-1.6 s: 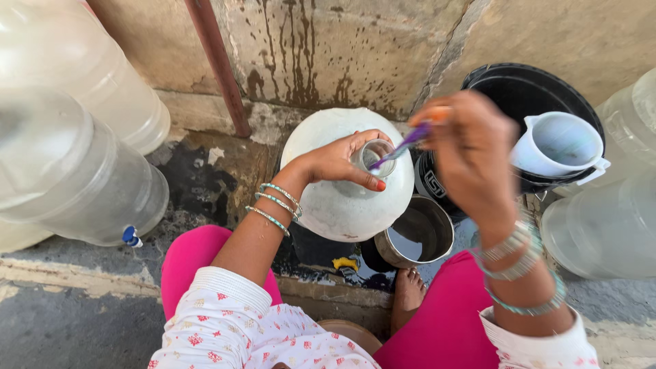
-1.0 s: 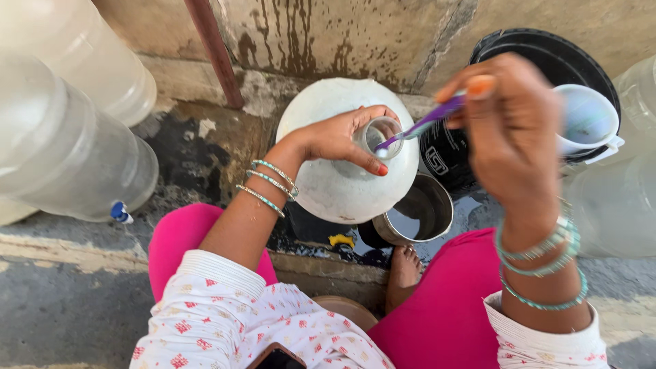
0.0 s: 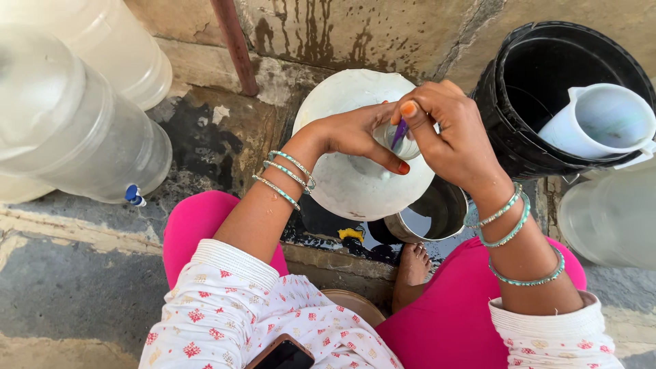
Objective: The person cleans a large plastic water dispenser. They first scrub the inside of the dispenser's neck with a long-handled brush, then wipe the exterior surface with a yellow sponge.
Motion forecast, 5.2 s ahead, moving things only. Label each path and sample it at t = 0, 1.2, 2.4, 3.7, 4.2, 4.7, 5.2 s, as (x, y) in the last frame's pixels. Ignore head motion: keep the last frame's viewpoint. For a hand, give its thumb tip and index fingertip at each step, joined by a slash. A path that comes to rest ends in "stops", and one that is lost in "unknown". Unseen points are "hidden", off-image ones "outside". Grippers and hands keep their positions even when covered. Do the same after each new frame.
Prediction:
purple and teal toothbrush: (398, 138) (401, 129) (400, 133) (464, 117) (409, 128) (408, 119) (415, 118)
left hand: (404, 175)/(420, 130) (409, 169)/(425, 129) (401, 169)/(420, 141) (391, 93)/(407, 130) (376, 89)/(406, 122) (418, 161)/(399, 107) (395, 158)/(398, 95)
right hand: (404, 106)/(401, 120) (425, 93)/(408, 110) (411, 101)/(406, 116) (534, 79)/(503, 81) (426, 102)/(428, 102) (423, 88)/(420, 95) (430, 87)/(428, 91)

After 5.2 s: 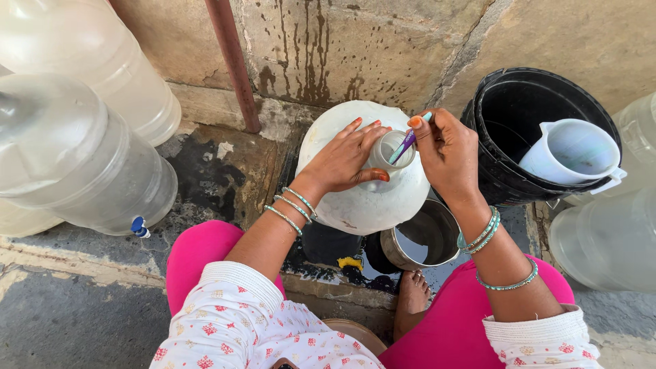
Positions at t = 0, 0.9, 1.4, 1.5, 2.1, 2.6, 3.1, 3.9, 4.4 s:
purple and teal toothbrush: (404, 146) (394, 150) (397, 149) (396, 148) (397, 147) (389, 150) (414, 143) (400, 149) (390, 151)
left hand: (389, 181)/(389, 126) (335, 189)/(350, 114) (323, 155)/(338, 118) (320, 170)/(334, 116) (339, 173)/(338, 118) (367, 203)/(383, 127) (370, 205)/(388, 130) (365, 210)/(387, 127) (369, 212)/(388, 124)
right hand: (414, 119)/(414, 122) (401, 122)/(408, 129) (403, 120)/(412, 128) (402, 119)/(410, 126) (405, 118)/(413, 126) (389, 131)/(397, 136) (439, 121)/(430, 127) (406, 115)/(404, 127) (395, 122)/(393, 128)

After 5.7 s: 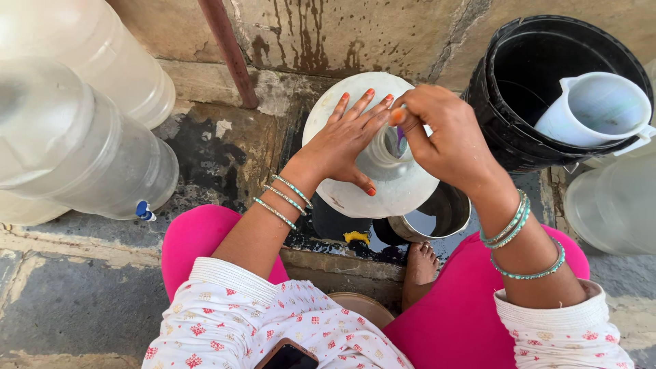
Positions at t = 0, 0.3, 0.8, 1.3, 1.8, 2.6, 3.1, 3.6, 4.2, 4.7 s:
large translucent plastic water jar: (371, 146) (368, 145) (369, 144) (365, 142) (356, 145) (342, 150) (337, 149) (340, 151) (345, 134) (344, 151)
purple and teal toothbrush: (400, 136) (399, 130) (399, 121) (403, 121) (395, 125) (369, 156) (368, 133) (375, 145) (385, 114) (372, 140)
left hand: (367, 201)/(392, 109) (363, 202)/(394, 112) (367, 199)/(390, 109) (362, 192)/(381, 100) (391, 158)/(383, 104) (358, 180)/(372, 151) (360, 177)/(380, 124) (362, 183)/(389, 122) (380, 144)/(365, 93) (357, 176)/(376, 111)
right hand: (399, 114)/(403, 119) (395, 136)/(393, 133) (412, 82)/(401, 103) (425, 88)/(411, 106) (408, 99)/(397, 115) (366, 138)/(368, 142) (387, 104)/(373, 121) (390, 110)/(381, 129) (415, 90)/(394, 102) (369, 126)/(366, 128)

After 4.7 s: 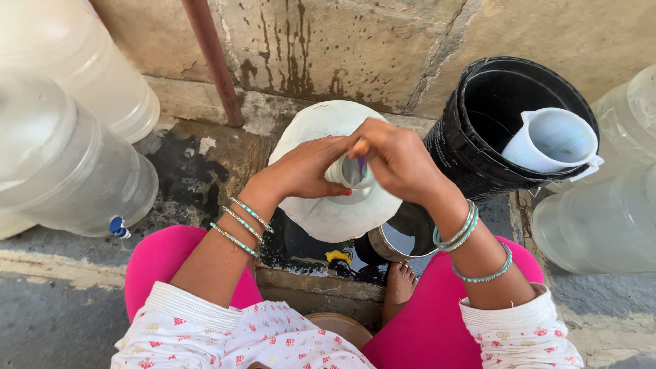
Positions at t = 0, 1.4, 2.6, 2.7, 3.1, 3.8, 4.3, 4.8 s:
purple and teal toothbrush: (362, 163) (364, 170) (396, 156) (372, 156) (383, 145) (387, 147) (382, 143) (373, 140)
left hand: (347, 196)/(366, 137) (350, 195)/(380, 145) (349, 186)/(364, 141) (349, 187)/(366, 144) (344, 185)/(365, 143) stops
right hand: (360, 150)/(357, 152) (371, 149)/(366, 154) (429, 129)/(418, 140) (389, 128)/(383, 136) (404, 115)/(392, 127) (415, 122)/(403, 126) (409, 115)/(400, 125) (399, 108)/(389, 122)

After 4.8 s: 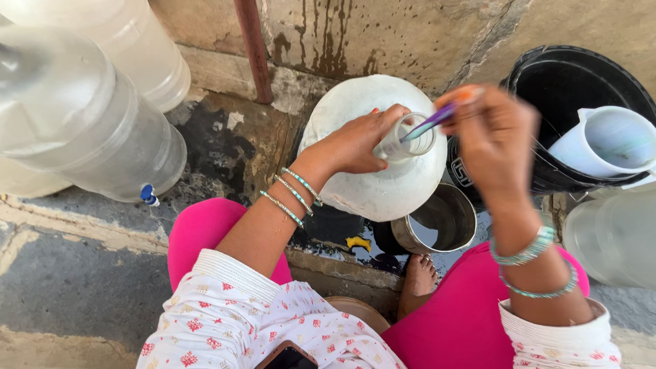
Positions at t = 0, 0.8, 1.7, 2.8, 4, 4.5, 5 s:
purple and teal toothbrush: (428, 123) (479, 118) (459, 110) (468, 110) (487, 107) (459, 117) (432, 126)
left hand: (383, 165)/(407, 120) (372, 178)/(420, 112) (390, 179)/(412, 104) (395, 183)/(411, 110) (395, 183)/(409, 115) (385, 190)/(411, 114) (392, 184)/(400, 112)
right hand: (465, 89)/(449, 104) (551, 90)/(523, 101) (508, 72)/(488, 81) (513, 75)/(497, 88) (554, 70)/(520, 86) (503, 77)/(481, 89) (455, 96)/(439, 109)

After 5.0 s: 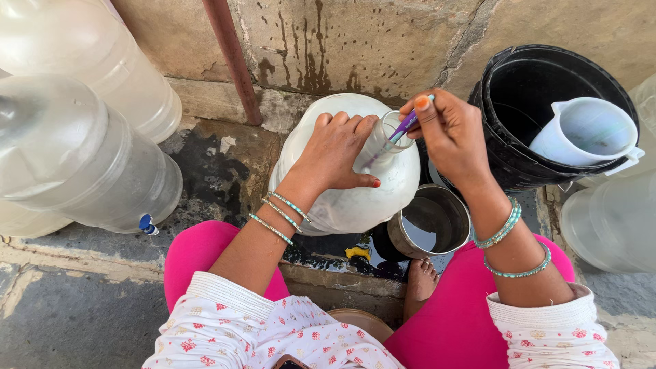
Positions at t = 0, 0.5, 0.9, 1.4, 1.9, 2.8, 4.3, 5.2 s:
large translucent plastic water jar: (347, 165) (344, 182) (347, 185) (345, 187) (346, 186) stops
purple and teal toothbrush: (400, 131) (445, 118) (412, 126) (415, 126) (409, 126) (456, 107) (449, 118) (502, 104)
left hand: (374, 190)/(373, 120) (382, 191)/(377, 128) (388, 188)/(377, 129) (388, 191)/(381, 132) (391, 192)/(382, 132) (392, 195)/(385, 133) (389, 208)/(397, 149) (386, 210)/(391, 146)
right hand: (416, 101)/(405, 114) (496, 73)/(473, 86) (441, 81)/(425, 99) (444, 80)/(430, 98) (443, 79)/(427, 96) (483, 72)/(486, 97) (485, 58)/(503, 96) (563, 34)/(569, 88)

